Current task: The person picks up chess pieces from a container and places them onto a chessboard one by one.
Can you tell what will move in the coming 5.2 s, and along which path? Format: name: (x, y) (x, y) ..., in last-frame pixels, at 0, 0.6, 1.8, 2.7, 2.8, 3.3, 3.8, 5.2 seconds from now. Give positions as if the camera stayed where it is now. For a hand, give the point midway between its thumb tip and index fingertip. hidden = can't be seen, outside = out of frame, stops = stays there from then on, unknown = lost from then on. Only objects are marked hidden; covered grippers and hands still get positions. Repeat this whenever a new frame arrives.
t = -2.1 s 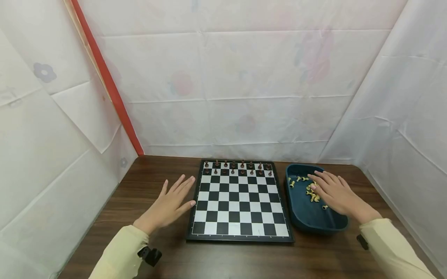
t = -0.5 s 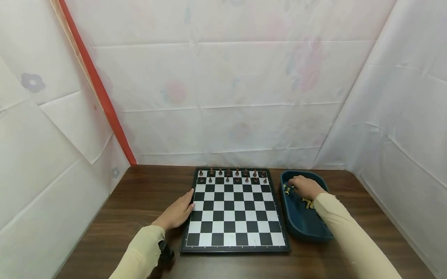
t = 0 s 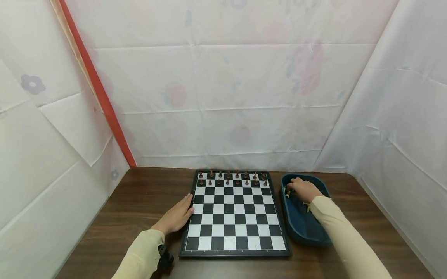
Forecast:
cream chess queen: hidden hidden (298, 195) (294, 203) (294, 203) (292, 204) (281, 208) (234, 234)
right hand: (284, 194) (286, 195) (294, 196) (291, 203) (290, 204) (288, 205) (278, 208) (230, 233)

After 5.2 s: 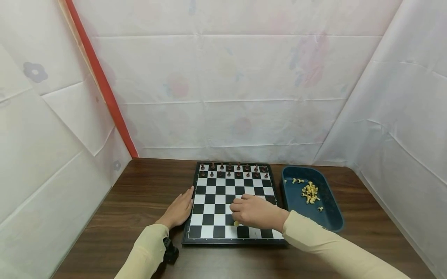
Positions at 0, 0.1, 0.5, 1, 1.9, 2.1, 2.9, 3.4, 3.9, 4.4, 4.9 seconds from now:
cream chess queen: (236, 223) (235, 225) (231, 229) stops
right hand: (232, 223) (231, 224) (226, 228) (225, 230) (239, 218) (247, 215) (281, 207) (296, 206) (300, 204) (302, 203) (299, 200)

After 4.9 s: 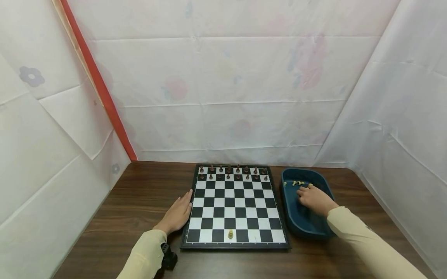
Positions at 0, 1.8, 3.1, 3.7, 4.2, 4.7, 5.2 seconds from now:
right hand: (299, 203) (288, 202) (254, 230) (249, 238) (250, 237) (255, 233) (270, 218)

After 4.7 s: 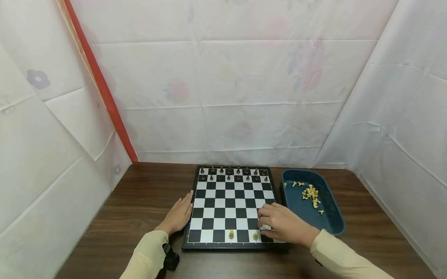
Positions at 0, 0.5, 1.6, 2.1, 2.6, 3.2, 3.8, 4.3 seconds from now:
right hand: (255, 233) (270, 219) (299, 202) (309, 199) (313, 196) stops

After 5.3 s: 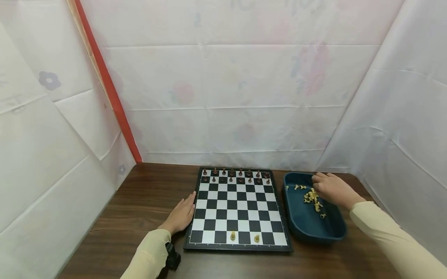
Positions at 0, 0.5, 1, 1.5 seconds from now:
cream chess bishop: hidden (304, 195) (288, 195) (267, 203)
right hand: (312, 194) (299, 195) (286, 195) (266, 201)

